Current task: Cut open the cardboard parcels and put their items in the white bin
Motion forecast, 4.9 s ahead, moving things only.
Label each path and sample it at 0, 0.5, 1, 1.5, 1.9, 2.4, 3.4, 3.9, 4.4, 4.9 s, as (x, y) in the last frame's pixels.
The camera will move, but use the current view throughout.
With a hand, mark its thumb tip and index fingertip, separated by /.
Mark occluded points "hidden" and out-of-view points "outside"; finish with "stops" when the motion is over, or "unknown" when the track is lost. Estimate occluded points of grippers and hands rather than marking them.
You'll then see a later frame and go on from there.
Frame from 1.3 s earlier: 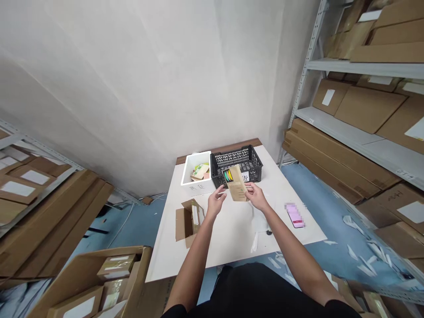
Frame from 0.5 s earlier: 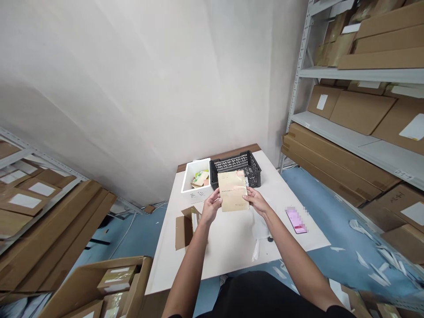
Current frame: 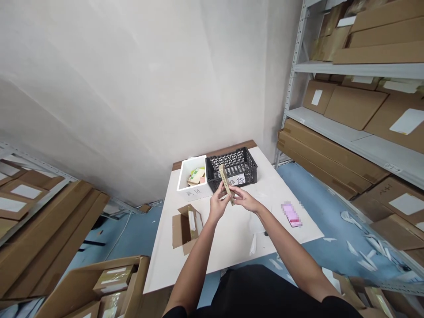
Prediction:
flat kraft packet with colorful label: (227, 184) (217, 189) (208, 196) (196, 178) stops
small open cardboard box: (187, 227) (187, 227) (187, 227) (187, 227) (187, 227) (187, 227) (185, 227) (186, 228) (196, 228) (200, 225)
translucent white wrapping sheet: (257, 225) (257, 225) (257, 225) (257, 225) (257, 225) (257, 225) (211, 208) (203, 216) (196, 223) (197, 228)
left hand: (232, 195)/(224, 181) (206, 197)/(201, 184) (183, 204)/(183, 191) (176, 184)/(173, 179) (189, 194)/(189, 191) (228, 211)/(228, 208) (185, 236)/(189, 232) (171, 246)/(176, 238) (194, 243)/(197, 231) (198, 248)/(202, 245)
right hand: (231, 203)/(227, 188) (224, 191)/(226, 182) (201, 196)/(204, 190) (199, 175)/(202, 171) (220, 191)/(223, 187) (253, 223)/(253, 217) (208, 227)/(209, 216) unknown

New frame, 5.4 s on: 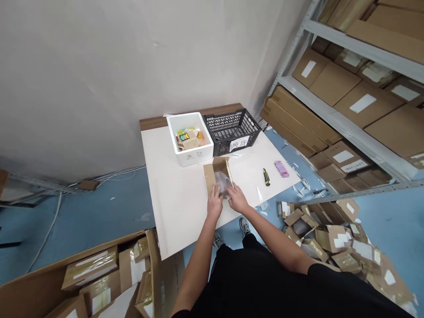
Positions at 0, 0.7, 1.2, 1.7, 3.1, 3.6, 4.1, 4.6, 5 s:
small open cardboard box: (219, 178) (294, 172) (388, 217) hidden hidden hidden hidden hidden hidden
translucent white wrapping sheet: (222, 183) (301, 176) (401, 224) outside hidden hidden hidden hidden hidden
left hand: (225, 197)/(228, 196) (293, 189)/(297, 190) (384, 224)/(386, 226) outside (243, 186)/(244, 175) (263, 178)/(263, 169) (247, 177)/(245, 166) (170, 266)/(152, 259) outside
right hand: (232, 200)/(224, 189) (301, 196)/(301, 190) (398, 241)/(399, 237) outside (257, 189)/(253, 179) (279, 206)/(278, 201) (253, 174)/(251, 160) (181, 240)/(161, 232) outside

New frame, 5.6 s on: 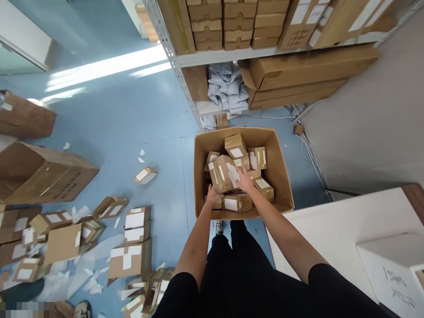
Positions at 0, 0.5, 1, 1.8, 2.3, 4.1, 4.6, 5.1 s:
taped cardboard parcel with white labels: (225, 173) (226, 173) (225, 176) (318, 230) (364, 317) hidden (340, 305) (342, 308)
left hand: (224, 196)/(216, 183) (226, 192)/(215, 180) (217, 188)/(215, 175) (305, 259)/(323, 257) outside unknown
right hand: (237, 181)/(236, 167) (233, 191)/(231, 174) (228, 188)/(228, 174) (322, 276)/(341, 265) outside outside outside outside

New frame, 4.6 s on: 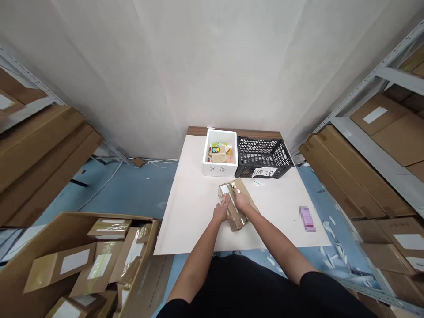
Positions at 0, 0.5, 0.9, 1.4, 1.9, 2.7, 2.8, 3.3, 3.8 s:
black and yellow utility knife: (236, 192) (238, 201) (248, 219) (265, 209) (266, 197) (263, 209) (262, 210) (265, 210) (262, 211)
left hand: (233, 222)/(230, 197) (233, 221)/(230, 197) (235, 219)/(230, 197) (243, 220)/(233, 202) (242, 219)/(236, 206) (248, 218)/(239, 204) stops
right hand: (235, 198)/(234, 188) (236, 215)/(237, 198) (251, 230)/(247, 219) (259, 215)/(267, 205) (267, 202)/(268, 194) (264, 218)/(261, 205) (265, 219)/(261, 206) (268, 219)/(264, 206) (264, 221)/(260, 208)

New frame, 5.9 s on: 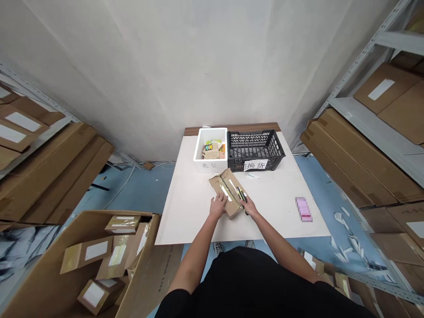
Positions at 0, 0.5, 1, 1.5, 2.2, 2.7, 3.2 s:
black and yellow utility knife: (242, 196) (256, 193) (250, 200) (252, 202) (253, 200) (254, 203) (259, 204)
right hand: (241, 198)/(241, 198) (254, 196)/(255, 193) (250, 207)/(250, 196) (253, 213)/(251, 203) (252, 211)/(251, 201) (253, 212)/(253, 203) (260, 210)/(260, 200)

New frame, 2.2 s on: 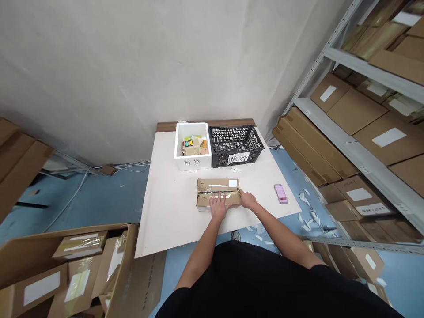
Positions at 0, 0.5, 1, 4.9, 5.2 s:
black and yellow utility knife: (241, 192) (243, 194) (247, 194) hidden (214, 190)
left hand: (232, 204)/(225, 194) (231, 204)/(226, 196) (232, 205)/(226, 201) (210, 211)/(211, 190) (209, 210)/(209, 189)

